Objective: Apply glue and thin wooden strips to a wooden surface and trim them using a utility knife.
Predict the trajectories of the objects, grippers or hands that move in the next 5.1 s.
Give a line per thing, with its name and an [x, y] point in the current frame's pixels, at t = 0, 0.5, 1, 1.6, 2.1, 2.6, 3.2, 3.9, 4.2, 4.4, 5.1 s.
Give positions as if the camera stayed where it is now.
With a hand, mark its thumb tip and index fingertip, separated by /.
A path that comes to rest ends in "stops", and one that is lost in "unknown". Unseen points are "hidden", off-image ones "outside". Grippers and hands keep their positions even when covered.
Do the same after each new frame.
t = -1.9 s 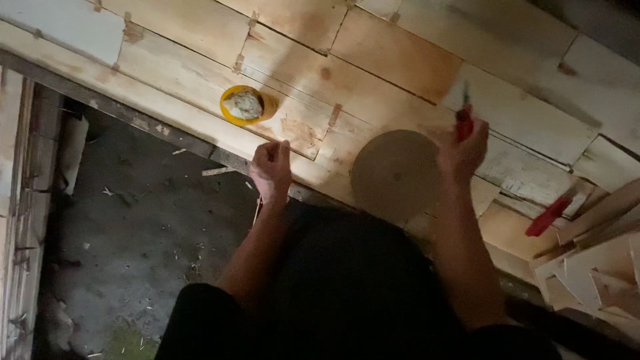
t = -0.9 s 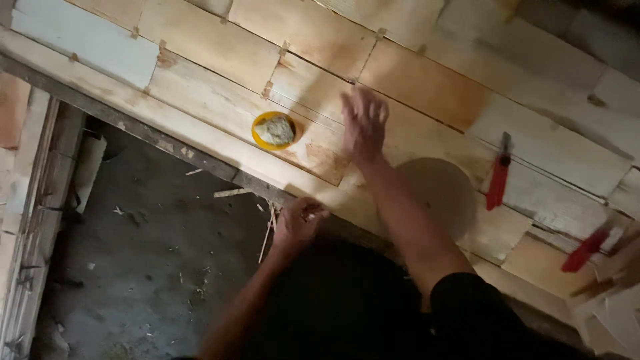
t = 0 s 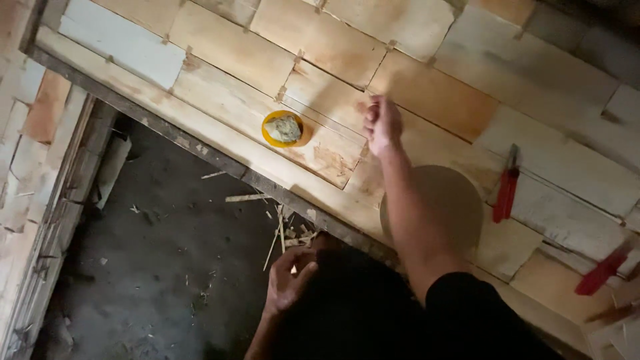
red utility knife: [507, 186] [507, 186] [507, 186] [507, 186] [507, 186] [507, 186] [507, 186] [507, 186] [507, 186] [507, 186] [499, 210]
left hand: [313, 261]/[310, 252] [293, 300]/[294, 292] [271, 318]/[278, 310] [251, 329]/[259, 311] [243, 303]/[252, 291] [255, 275]/[263, 266] [257, 272]/[264, 264] [258, 271]/[267, 263] [276, 274]/[286, 268] [276, 286]/[284, 277] [310, 280]/[308, 274]
right hand: [386, 95]/[372, 101] [373, 101]/[363, 101] [371, 122]/[367, 118] [377, 149]/[369, 145] [410, 119]/[402, 115] [395, 112]/[388, 113] [360, 132]/[358, 129] [393, 99]/[376, 106] [355, 133]/[352, 133] [377, 124]/[376, 123] [490, 201]/[499, 210]

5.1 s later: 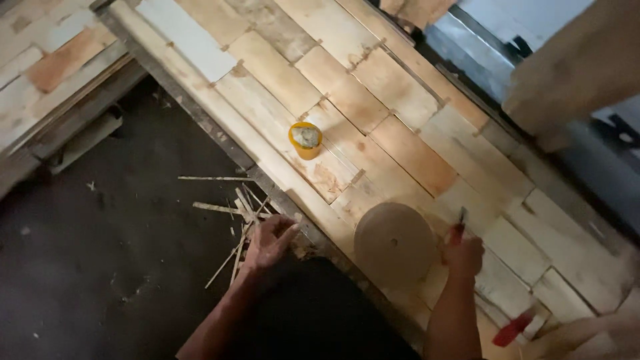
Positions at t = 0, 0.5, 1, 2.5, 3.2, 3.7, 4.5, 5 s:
red utility knife: [457, 231] [479, 221] [405, 153] [410, 154] [399, 152] stops
left hand: [297, 227]/[294, 226] [293, 224]/[291, 223] [294, 222]/[292, 220] [277, 222]/[277, 219] stops
right hand: [452, 223]/[455, 237] [474, 214]/[456, 231] [386, 158]/[391, 158] [389, 151]/[398, 153] [383, 157]/[392, 159] [381, 162]/[390, 158] [380, 165]/[388, 163] [380, 166]/[388, 165]

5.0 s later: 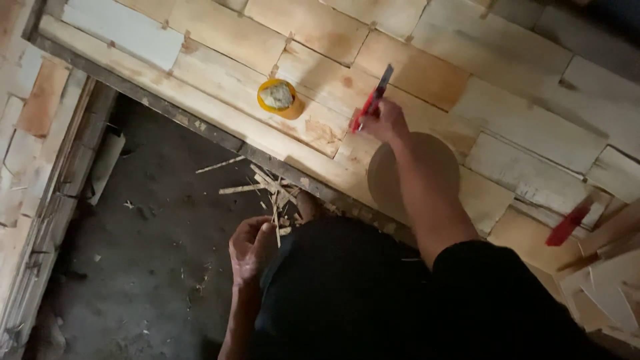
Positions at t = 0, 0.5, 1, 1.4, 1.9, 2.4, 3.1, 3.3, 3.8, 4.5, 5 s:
red utility knife: [372, 100] [386, 97] [373, 101] [386, 94] [392, 92] [392, 93] [452, 106] stops
large brown paper tape roll: [414, 177] [414, 177] [414, 177] [414, 177] [414, 177] [414, 177] [414, 177] [413, 185] [422, 188] [522, 183] [539, 186]
left hand: [268, 224]/[269, 220] [267, 222]/[268, 218] [269, 221]/[270, 217] [267, 221]/[269, 217] [267, 223]/[268, 219] [266, 227]/[267, 222] [288, 235]/[289, 230] [302, 234]/[303, 229] [317, 237]/[316, 231] [319, 244]/[320, 238] [304, 221]/[319, 223]
right hand: [362, 120]/[370, 115] [366, 111]/[377, 107] [358, 122]/[369, 114] [366, 111]/[376, 106] [368, 103]/[378, 102] [371, 103]/[386, 99] [446, 135]/[462, 141] [422, 180]/[451, 141] [417, 185]/[436, 137] [516, 183]/[561, 140] [485, 172]/[503, 141]

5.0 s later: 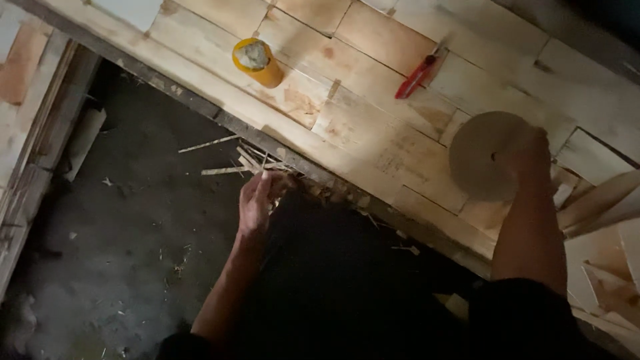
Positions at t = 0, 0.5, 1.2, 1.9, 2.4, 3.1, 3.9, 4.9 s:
thin brown strip: [265, 165] [286, 157] [320, 140] [322, 140] [319, 139] [319, 138] stops
left hand: [266, 173]/[282, 178] [291, 160]/[294, 166] [316, 148]/[318, 144] [319, 145]/[320, 143] [320, 139]/[318, 136] [321, 142]/[314, 144] [317, 137]/[316, 139] [322, 129]/[300, 146]
right hand: [447, 145]/[466, 116] [355, 138]/[349, 122] [327, 134]/[325, 136] [322, 142]/[327, 139] [322, 139]/[326, 139] [325, 136]/[326, 139] [323, 128]/[329, 125] [323, 131]/[328, 128]

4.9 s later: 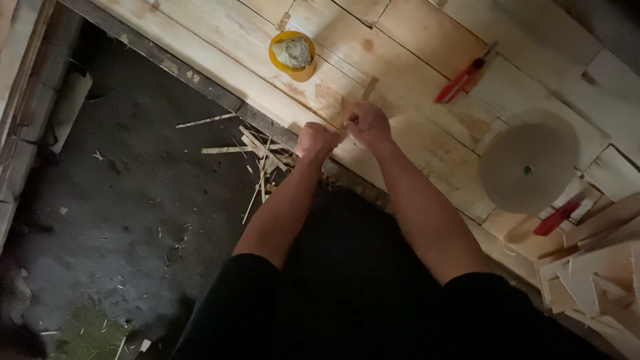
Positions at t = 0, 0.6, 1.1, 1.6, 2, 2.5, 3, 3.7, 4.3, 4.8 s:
red utility knife: [464, 76] [464, 76] [464, 76] [464, 76] [464, 76] [464, 76] [464, 76] [464, 76] [471, 65] [371, 155]
left hand: [348, 126]/[321, 139] [349, 125]/[319, 137] [347, 122]/[320, 133] [349, 120]/[320, 134] [339, 131]/[325, 139] [346, 133]/[323, 143] [344, 135]/[319, 137] [333, 132]/[320, 135] [336, 139]/[320, 148] [326, 153]/[318, 149]
right hand: [347, 125]/[351, 121] [346, 124]/[351, 123] [357, 114]/[365, 104] [343, 119]/[361, 107] [342, 121]/[360, 95] [336, 125]/[355, 101] [337, 127]/[355, 104] [383, 96]/[388, 90] [459, 86]/[490, 74] [372, 166]/[383, 152]

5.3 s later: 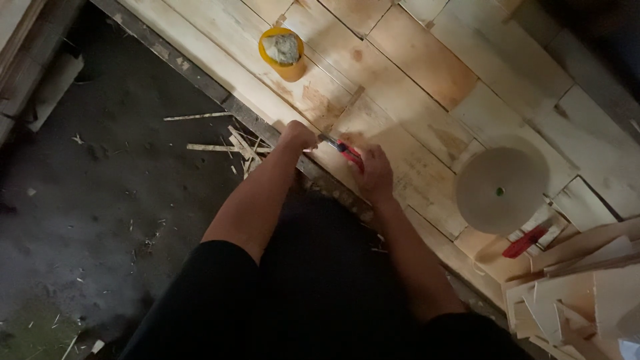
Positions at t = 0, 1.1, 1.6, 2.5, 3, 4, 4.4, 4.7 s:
red utility knife: [346, 151] [342, 150] [339, 149] [396, 143] [396, 143] [396, 143] [396, 143] hidden
yellow cup with damp rag: [282, 51] [282, 51] [282, 51] [282, 51] [282, 51] [282, 51] [307, 52] outside
thin brown strip: [321, 137] [317, 141] [314, 140] [244, 151] [231, 144] [233, 130] [234, 123] [237, 119]
left hand: [316, 151]/[309, 148] [312, 149]/[310, 149] [315, 131]/[314, 136] [236, 163]/[242, 170] [237, 156]/[240, 162] [225, 137]/[229, 145] [218, 129]/[223, 138] [216, 123]/[224, 132]
right hand: [350, 162]/[358, 148] [349, 159]/[352, 143] [349, 160]/[350, 142] [316, 178]/[327, 140] [320, 164]/[327, 132] [292, 103]/[321, 53] [297, 73]/[317, 47] [337, 7]/outside

